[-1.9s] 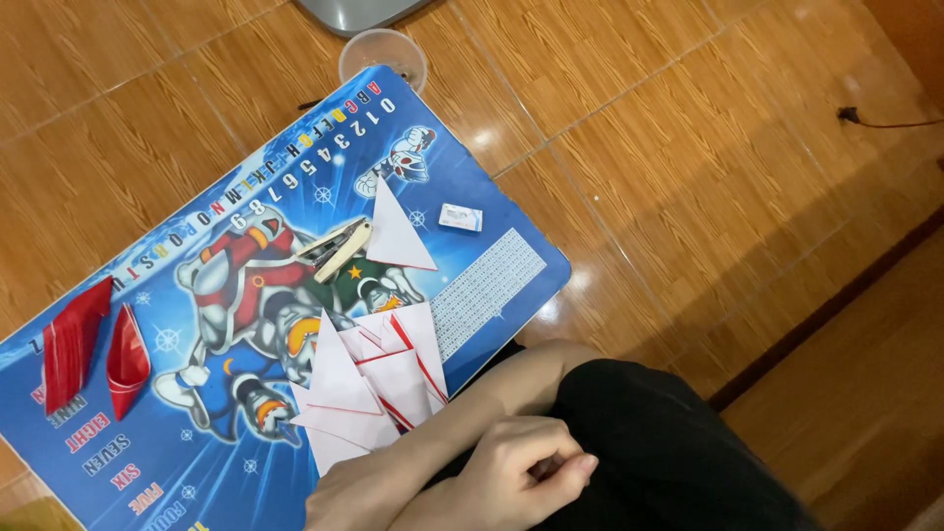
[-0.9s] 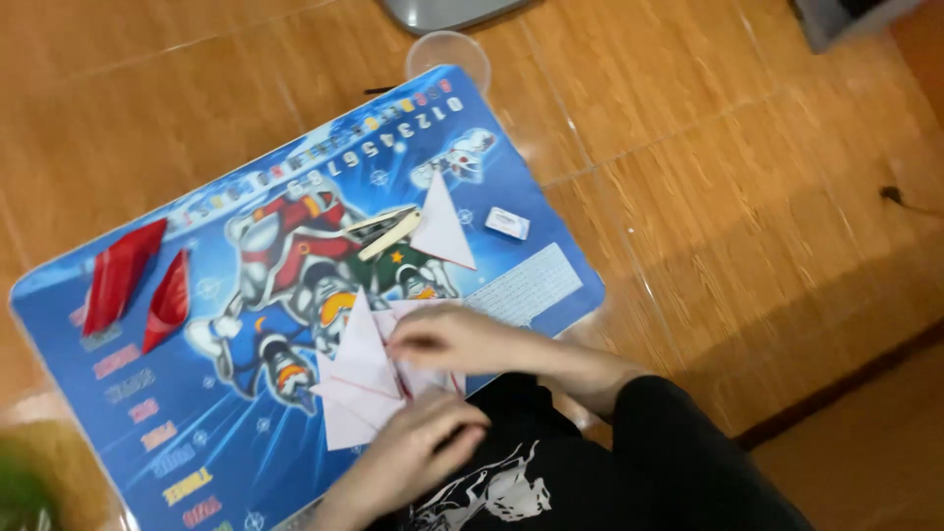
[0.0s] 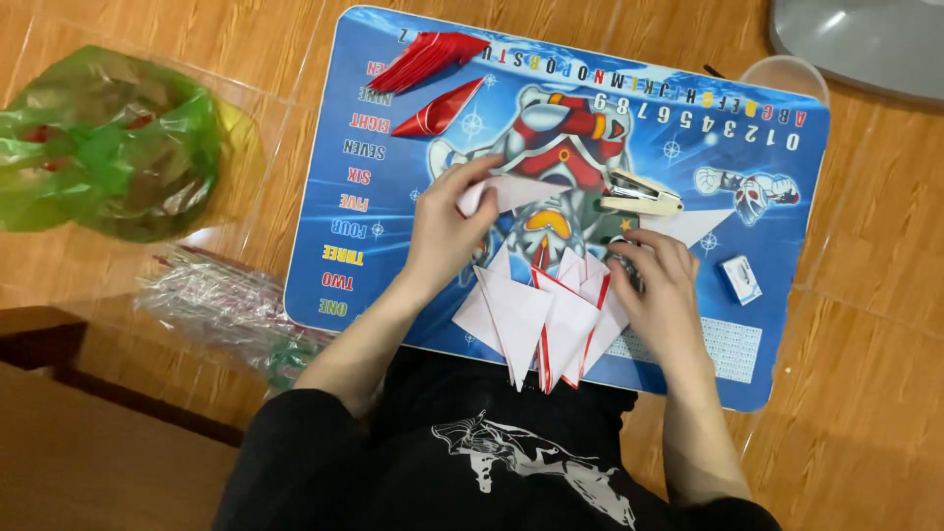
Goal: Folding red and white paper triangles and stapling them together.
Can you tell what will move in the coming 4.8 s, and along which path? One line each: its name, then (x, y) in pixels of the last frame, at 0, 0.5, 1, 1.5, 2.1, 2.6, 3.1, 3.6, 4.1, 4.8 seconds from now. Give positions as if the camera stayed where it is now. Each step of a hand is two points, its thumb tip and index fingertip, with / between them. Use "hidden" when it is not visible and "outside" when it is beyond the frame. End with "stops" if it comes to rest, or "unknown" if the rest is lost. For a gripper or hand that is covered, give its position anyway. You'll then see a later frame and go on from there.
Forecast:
red and white paper triangle: (509, 192) (539, 211) (549, 213) (530, 212) (553, 182) (562, 150) (560, 148) (587, 156) (575, 175) (557, 130)
left hand: (493, 198)/(505, 168) (525, 203)/(523, 182) (520, 196)/(510, 205) (494, 157)/(521, 173) (514, 134)/(511, 120) (557, 189)/(519, 106) (546, 180)/(514, 91) (524, 163)/(533, 116) (533, 192)/(536, 177) (534, 149)/(534, 127)
right hand: (609, 269)/(612, 249) (561, 211)/(568, 189) (588, 215)/(610, 166) (602, 203)/(604, 201) (617, 173)/(622, 188) (636, 148)/(630, 177) (594, 191)/(598, 177) (621, 179)/(621, 181) (616, 192)/(611, 193) (611, 193)/(614, 180)

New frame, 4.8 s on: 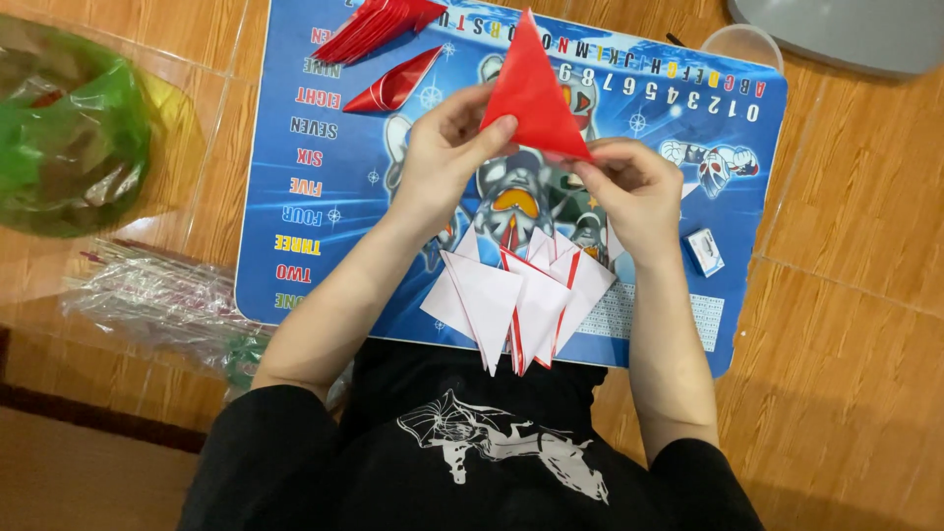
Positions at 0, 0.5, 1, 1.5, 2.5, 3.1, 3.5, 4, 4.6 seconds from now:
red and white paper triangle: (533, 100) (570, 149) (574, 157) (573, 159) (562, 170) (590, 181) (585, 191) (694, 175) (521, 126)
left hand: (508, 121)/(507, 97) (542, 160)/(544, 158) (545, 168)/(547, 167) (543, 168)/(545, 169) (559, 191)/(550, 177) (558, 188)/(550, 171) (558, 199)/(549, 182) (484, 144)/(472, 128) (465, 156)/(474, 135)
right hand: (584, 169)/(587, 155) (591, 118)/(587, 115) (606, 111)/(605, 116) (604, 109)/(603, 118) (559, 204)/(575, 166) (611, 183)/(629, 174) (599, 202)/(618, 190) (726, 182)/(743, 182) (534, 155)/(546, 149)

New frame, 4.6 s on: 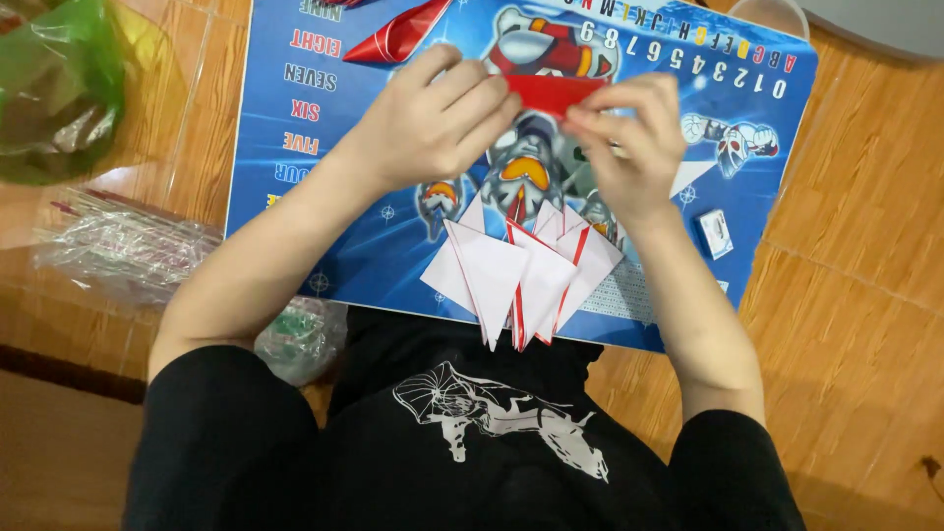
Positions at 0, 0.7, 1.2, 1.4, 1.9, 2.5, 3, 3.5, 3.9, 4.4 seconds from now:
red and white paper triangle: (550, 93) (486, 122) (489, 103) (488, 99) (491, 96) (489, 95) (485, 97) stops
left hand: (486, 121)/(500, 98) (473, 149)/(465, 139) (470, 109)/(466, 100) (469, 108)/(463, 94) (466, 108)/(463, 98) (465, 104)/(461, 98) (466, 102)/(461, 98) (448, 106)/(443, 102) (445, 112)/(428, 114) (430, 120)/(410, 120)
right hand: (558, 127)/(573, 121) (505, 136)/(506, 124) (502, 94)/(511, 82) (499, 97)/(509, 79) (504, 132)/(496, 91) (503, 132)/(495, 88) (477, 146)/(486, 85) (471, 157)/(480, 90) stops

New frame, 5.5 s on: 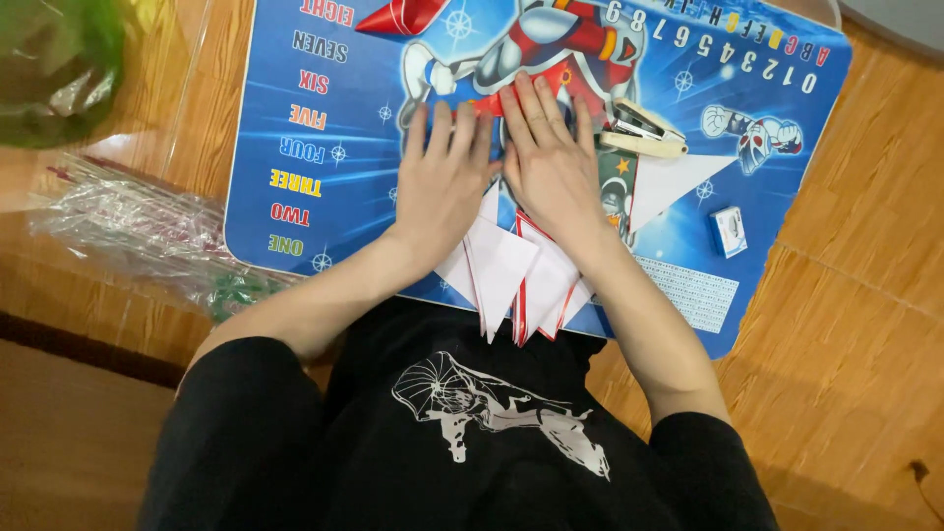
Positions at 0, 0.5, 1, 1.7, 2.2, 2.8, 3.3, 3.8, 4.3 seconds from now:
red and white paper triangle: (504, 100) (505, 99) (509, 84) (509, 93) (533, 79) (591, 89) (587, 98) (603, 108) (597, 99)
left hand: (498, 166)/(485, 112) (488, 160)/(493, 105) (479, 155)/(499, 101) (494, 105)/(488, 65) (538, 114)/(534, 68) (583, 91)/(559, 93) (590, 87)/(583, 67) (581, 86)/(582, 83) (579, 84)/(587, 86)
right hand: (510, 145)/(508, 86) (507, 170)/(516, 104) (545, 151)/(556, 119) (523, 123)/(533, 103) (550, 118)/(554, 96) (594, 92)/(613, 72) (586, 105)/(598, 94) (595, 112)/(617, 96) (601, 114)/(616, 114)

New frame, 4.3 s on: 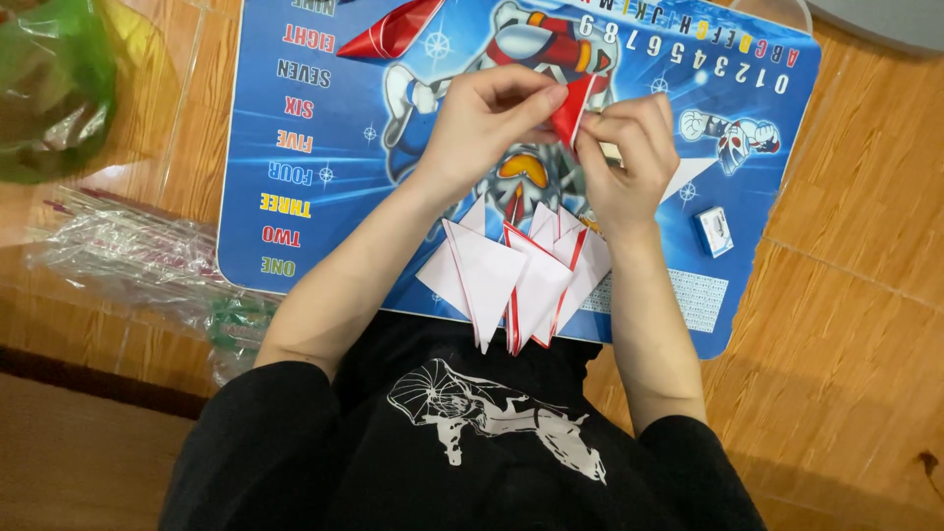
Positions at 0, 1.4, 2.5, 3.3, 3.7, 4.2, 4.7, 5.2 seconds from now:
red and white paper triangle: (571, 109) (595, 88) (662, 82) (608, 57) (609, 63) (613, 57) (621, 57) (628, 53)
left hand: (552, 96)/(560, 98) (562, 121)/(566, 100) (615, 99)/(620, 90) (565, 88)/(573, 64) (564, 93)/(573, 68) (564, 91)/(573, 70) (570, 92)/(579, 71) (561, 83)/(571, 70)
right hand: (577, 123)/(590, 123) (585, 120)/(619, 95) (654, 117)/(681, 93) (591, 85)/(607, 76) (578, 94)/(572, 105) (573, 88)/(571, 90) (587, 88)/(580, 89) (600, 74)/(591, 81)

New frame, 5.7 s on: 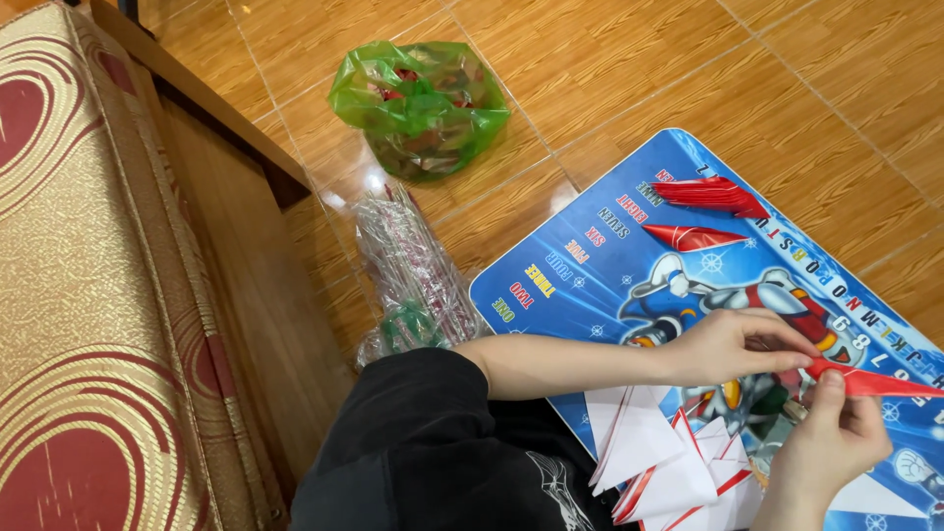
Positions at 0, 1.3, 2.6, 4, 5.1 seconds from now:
red and white paper triangle: (864, 382) (841, 362) (790, 339) (812, 396) (798, 330)
small cream stapler: hidden (840, 451) (787, 410) (776, 410) (788, 410)
left hand: (796, 362)/(806, 359) (787, 350)/(792, 350) (742, 331)/(743, 329) (752, 372)/(761, 365) (752, 331)/(769, 313)
right hand: (828, 381)/(815, 376) (788, 372)/(792, 370) (750, 419)/(790, 389) (744, 411)/(779, 393) (759, 410)/(791, 394)

